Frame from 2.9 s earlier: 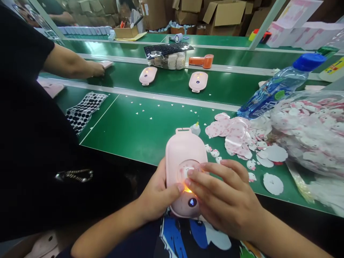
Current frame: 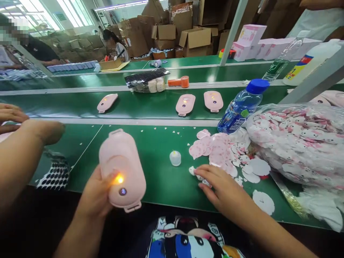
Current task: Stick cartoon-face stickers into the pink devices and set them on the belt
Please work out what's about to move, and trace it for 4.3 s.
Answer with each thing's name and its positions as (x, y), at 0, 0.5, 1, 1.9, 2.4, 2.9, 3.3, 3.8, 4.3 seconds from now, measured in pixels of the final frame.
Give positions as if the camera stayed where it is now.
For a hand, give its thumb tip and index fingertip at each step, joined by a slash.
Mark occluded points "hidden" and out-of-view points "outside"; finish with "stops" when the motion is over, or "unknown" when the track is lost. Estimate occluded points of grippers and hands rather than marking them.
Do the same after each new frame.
pink device: (122, 171) (158, 201) (152, 203) (153, 203) (166, 217) (167, 226) (169, 226) (154, 210) (160, 210)
small glue bottle with yellow tip: (175, 158) (175, 158) (175, 158) (175, 158) (175, 158) (175, 158) (175, 158) (175, 158) (190, 219)
round pink patterned sticker: hidden hidden hidden hidden (161, 227) (166, 231) (169, 231) (151, 212) (160, 216)
left hand: (123, 167)/(118, 160) (153, 201)/(151, 186) (148, 201)/(146, 187) (146, 202)/(146, 187) (153, 232)/(158, 194) (162, 226)/(161, 194) (165, 222)/(166, 192) (143, 215)/(143, 193) (149, 219)/(148, 192)
right hand: (203, 181)/(193, 173) (199, 172)/(195, 164) (210, 160)/(205, 154) (226, 157)/(219, 155) (179, 226)/(167, 229) (186, 245)/(177, 247) (176, 232)/(174, 241) (189, 172)/(186, 155) (187, 226)/(188, 205)

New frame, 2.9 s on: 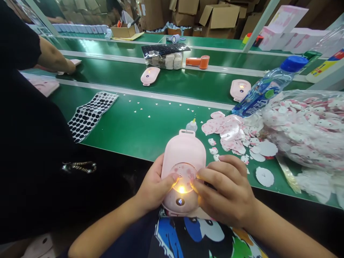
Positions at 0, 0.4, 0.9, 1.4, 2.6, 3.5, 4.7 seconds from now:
pink device: (184, 173) (187, 173) (169, 165) (175, 164) (181, 167) (186, 166) (188, 165)
small glue bottle with yellow tip: (192, 127) (192, 127) (192, 127) (207, 170) (227, 192) (226, 193) (229, 194)
round pink patterned sticker: (183, 177) (187, 176) (167, 165) (177, 167) (184, 176) (187, 181) (188, 180)
left hand: (180, 172)/(177, 153) (183, 170)/(182, 152) (162, 164)/(159, 151) (168, 167)/(165, 150) (176, 176)/(171, 149) (182, 186)/(179, 155) (185, 184)/(185, 153)
right hand: (202, 186)/(194, 186) (196, 173)/(193, 180) (202, 142)/(200, 127) (203, 175)/(204, 161) (223, 201)/(211, 185) (227, 201)/(215, 182) (230, 201)/(217, 182)

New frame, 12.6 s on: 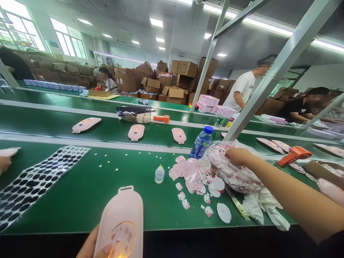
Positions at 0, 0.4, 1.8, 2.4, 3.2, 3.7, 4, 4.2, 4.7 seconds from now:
pink device: hidden (128, 228) (166, 236) (162, 232) (161, 232) (164, 233) (163, 231) (162, 231) (161, 230)
round pink patterned sticker: hidden (130, 234) (165, 235) (161, 233) (162, 241) (164, 237) (163, 236) (163, 237) (160, 238)
right hand: (227, 161)/(228, 159) (227, 157)/(225, 155) (170, 240)/(164, 231) (171, 238)/(179, 187) (170, 245)/(179, 194) (172, 239)/(179, 193) (171, 240)/(179, 193) (171, 243)/(179, 194) (168, 246)/(179, 197)

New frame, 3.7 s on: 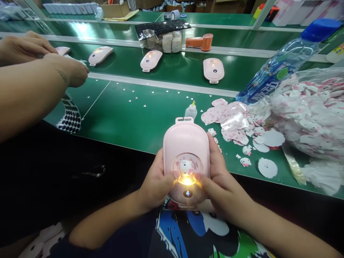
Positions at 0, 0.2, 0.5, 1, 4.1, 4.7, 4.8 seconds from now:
pink device: (187, 163) (186, 161) (185, 161) (183, 161) (279, 58) stops
pink device: (151, 60) (151, 60) (151, 60) (151, 60) (188, 162) (204, 164) (203, 166)
round pink patterned sticker: hidden hidden hidden hidden (273, 158) (208, 174) (206, 174)
left hand: (182, 170)/(175, 146) (183, 171)/(175, 147) (186, 170)/(176, 148) (183, 168)/(175, 148) (172, 157)/(170, 142) (198, 176)/(192, 145) (198, 179)/(191, 147)
right hand: (196, 171)/(210, 135) (194, 171)/(209, 135) (194, 173)/(209, 135) (191, 174)/(208, 138) (287, 162)/(273, 157) (221, 171)/(218, 175) (219, 170)/(218, 176)

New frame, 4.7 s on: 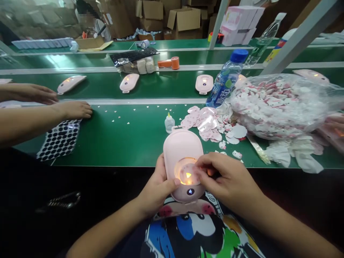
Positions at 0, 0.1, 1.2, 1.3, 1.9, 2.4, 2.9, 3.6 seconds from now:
pink device: (184, 166) (184, 167) (186, 170) (186, 169) (161, 170) (158, 164) (168, 166) (171, 166)
small glue bottle with yellow tip: (170, 123) (170, 123) (170, 123) (170, 123) (169, 125) (207, 167) (203, 179) (201, 180)
round pink patterned sticker: (190, 173) (188, 174) (187, 175) (187, 174) (159, 167) (164, 172) (172, 180) (173, 181)
left hand: (181, 177)/(175, 151) (181, 180)/(175, 153) (181, 175)/(176, 155) (182, 175)/(175, 154) (158, 169)/(149, 157) (158, 175)/(147, 156) (166, 187)/(152, 158) (167, 193)/(157, 158)
right hand: (199, 168)/(197, 172) (197, 167)/(197, 173) (197, 177)/(211, 139) unknown

